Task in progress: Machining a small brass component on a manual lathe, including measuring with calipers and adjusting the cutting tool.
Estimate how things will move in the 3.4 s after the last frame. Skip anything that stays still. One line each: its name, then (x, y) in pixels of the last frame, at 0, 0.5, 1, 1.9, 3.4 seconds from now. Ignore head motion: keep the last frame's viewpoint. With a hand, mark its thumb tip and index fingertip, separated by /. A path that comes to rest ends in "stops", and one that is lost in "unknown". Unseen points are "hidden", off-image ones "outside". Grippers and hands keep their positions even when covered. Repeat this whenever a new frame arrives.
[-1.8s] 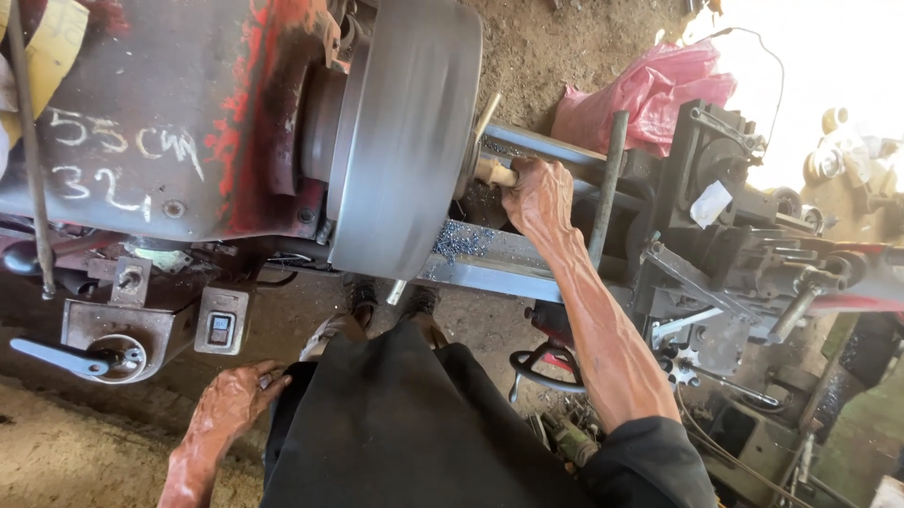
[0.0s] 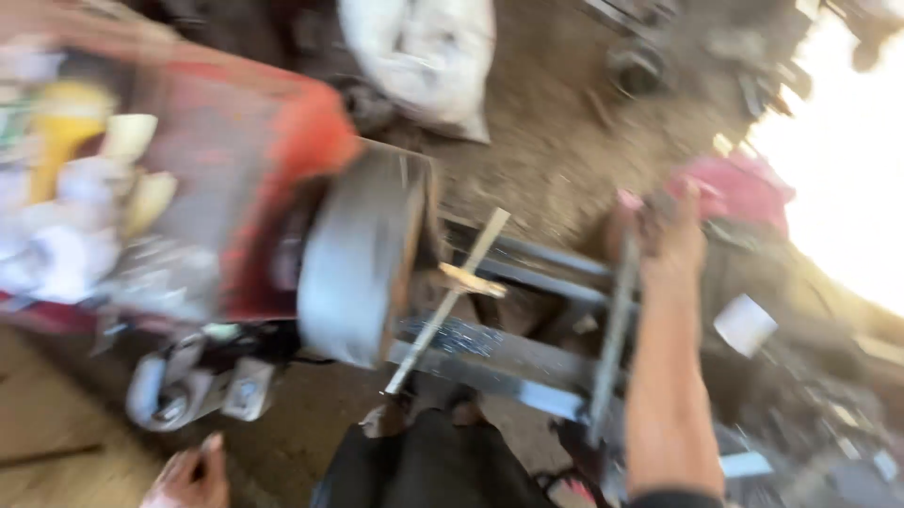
right hand: (667, 205)/(676, 186) (550, 396)/(557, 375) outside outside outside

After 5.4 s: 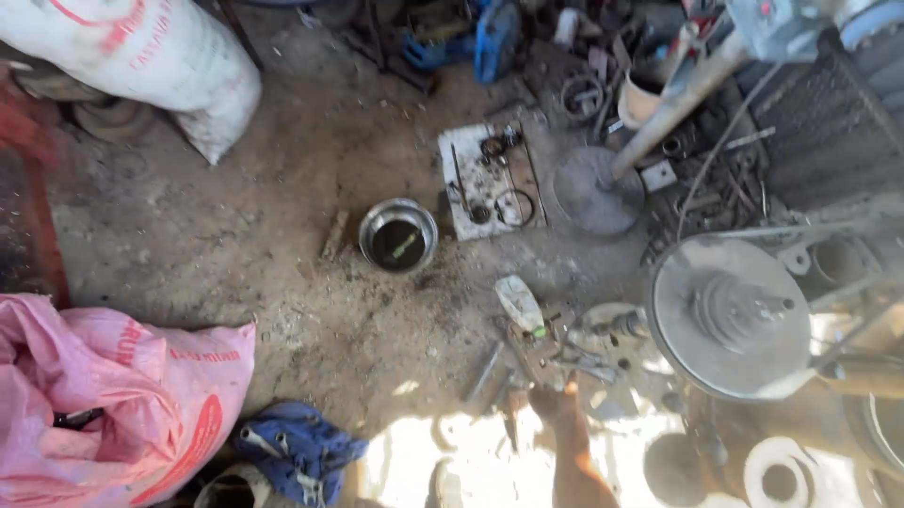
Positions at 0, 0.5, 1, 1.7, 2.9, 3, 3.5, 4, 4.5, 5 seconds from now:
metal locking pliers: (590, 368) (592, 380) outside hidden hidden hidden hidden outside outside outside
right hand: (564, 373)/(544, 371) (573, 377)/(562, 389) unknown

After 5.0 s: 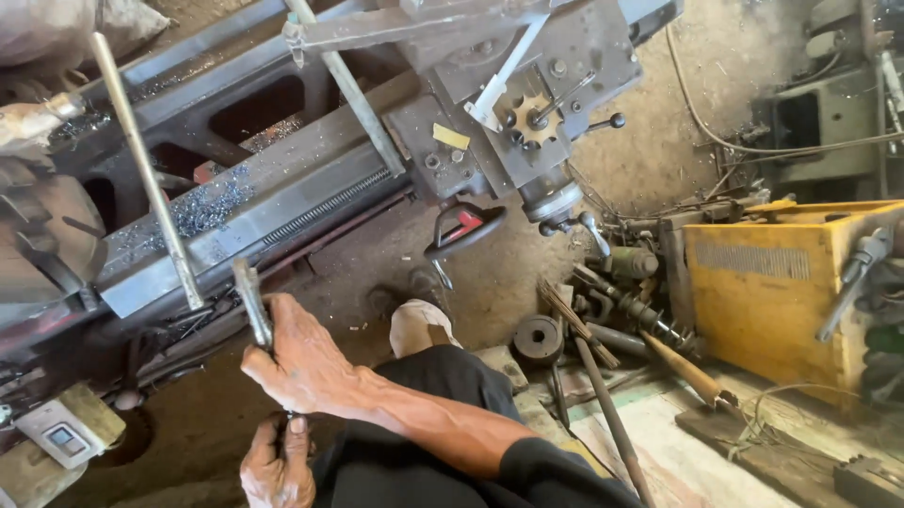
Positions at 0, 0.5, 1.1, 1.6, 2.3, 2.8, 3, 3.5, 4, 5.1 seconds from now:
metal locking pliers: (260, 322) (218, 307) (126, 184) (111, 166) (117, 164) (118, 173) (104, 169) (111, 167) (109, 165) (121, 167)
left hand: (297, 420)/(299, 418) (268, 397)/(281, 406) (185, 273)/(222, 277) (176, 258)/(216, 263) (191, 256)/(227, 261) (181, 262)/(211, 259) (183, 257)/(208, 260) (175, 262)/(203, 262) (183, 258)/(211, 261) (173, 266)/(206, 264)
right hand: (255, 349)/(267, 332) (190, 337)/(194, 313) (122, 203)/(133, 183) (96, 189)/(112, 164) (110, 199)/(118, 175) (100, 197)/(94, 173) (94, 199)/(85, 175) (112, 193)/(102, 167) (107, 196)/(97, 169) (114, 190)/(108, 167)

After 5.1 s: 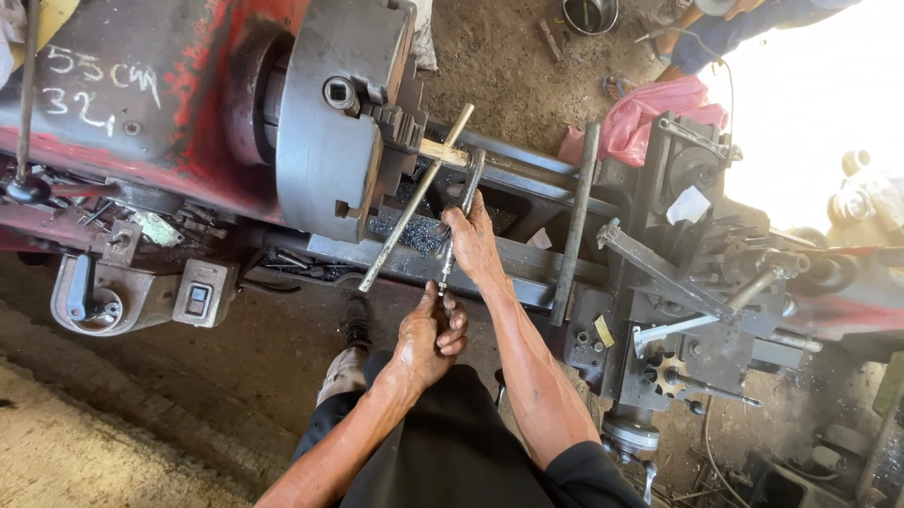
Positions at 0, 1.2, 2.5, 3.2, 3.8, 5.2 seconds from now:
metal locking pliers: (465, 209) (463, 212) (466, 209) (454, 218) (451, 217) (498, 272)
left hand: (428, 280)/(451, 299) (436, 281)/(454, 306) (387, 305)/(392, 321) (63, 284)/(45, 279) (181, 325)/(156, 305) (465, 355)/(458, 373)
right hand: (446, 214)/(446, 194) (425, 233)/(431, 235) (434, 224)/(438, 241) (470, 210)/(432, 236) (458, 220)/(426, 243) (475, 278)/(469, 259)

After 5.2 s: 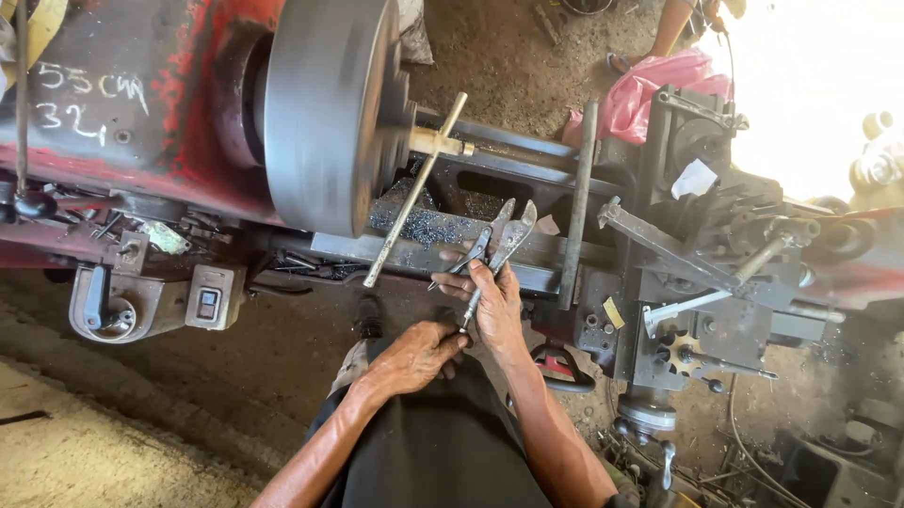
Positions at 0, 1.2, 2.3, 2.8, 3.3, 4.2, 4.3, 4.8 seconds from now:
metal locking pliers: (494, 254) (481, 258) (449, 215) (457, 189) (460, 188) (454, 195) stops
left hand: (467, 338)/(462, 357) (462, 348)/(445, 343) (444, 253)/(435, 251) (457, 226)/(445, 224) (461, 224)/(451, 224) (448, 252)/(443, 247) (448, 250)/(446, 242) (433, 234)/(433, 218)
right hand: (472, 260)/(465, 242) (460, 264)/(456, 249) (441, 246)/(442, 241) (451, 214)/(444, 205) (461, 217)/(445, 204) (428, 201)/(430, 215) (428, 200)/(431, 211) (411, 200)/(428, 210)

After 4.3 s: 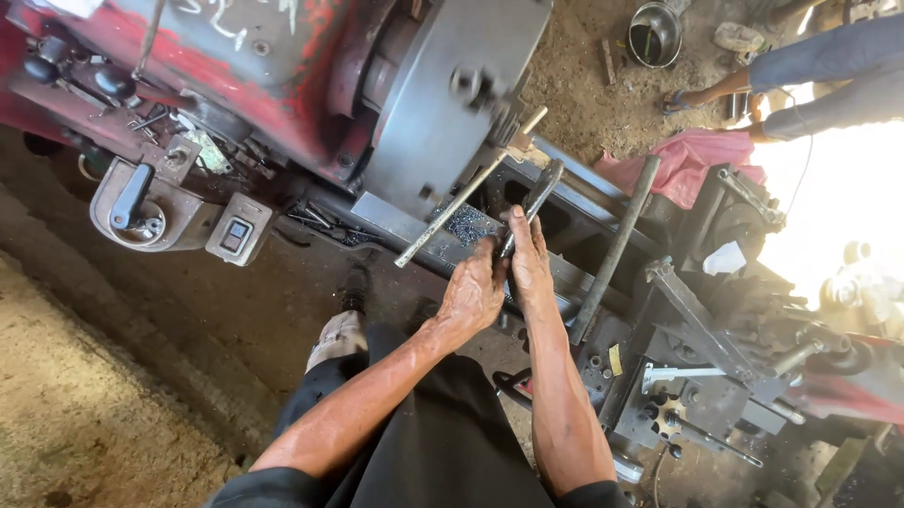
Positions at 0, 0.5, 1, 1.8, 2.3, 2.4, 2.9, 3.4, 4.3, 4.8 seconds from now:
blue lathe switch lever: (133, 196) (133, 196) (133, 196) (133, 196) (133, 196) (133, 196) (133, 196) (133, 196) (133, 196) (57, 164)
left hand: (510, 257)/(507, 249) (505, 239)/(507, 223) (498, 255)/(500, 243) (490, 282)/(485, 294) (483, 273)/(492, 296) (481, 271)/(491, 295) (502, 284)/(476, 240) (503, 259)/(502, 238) (466, 240)/(459, 223) (110, 163)/(67, 153)
right hand: (514, 205)/(503, 214) (492, 198)/(494, 211) (488, 203)/(498, 225) (496, 208)/(494, 223) (493, 204)/(494, 219) (492, 204)/(492, 219) (493, 204)/(490, 221) (481, 199)/(479, 220) (548, 195)/(499, 222) (545, 195)/(499, 221)

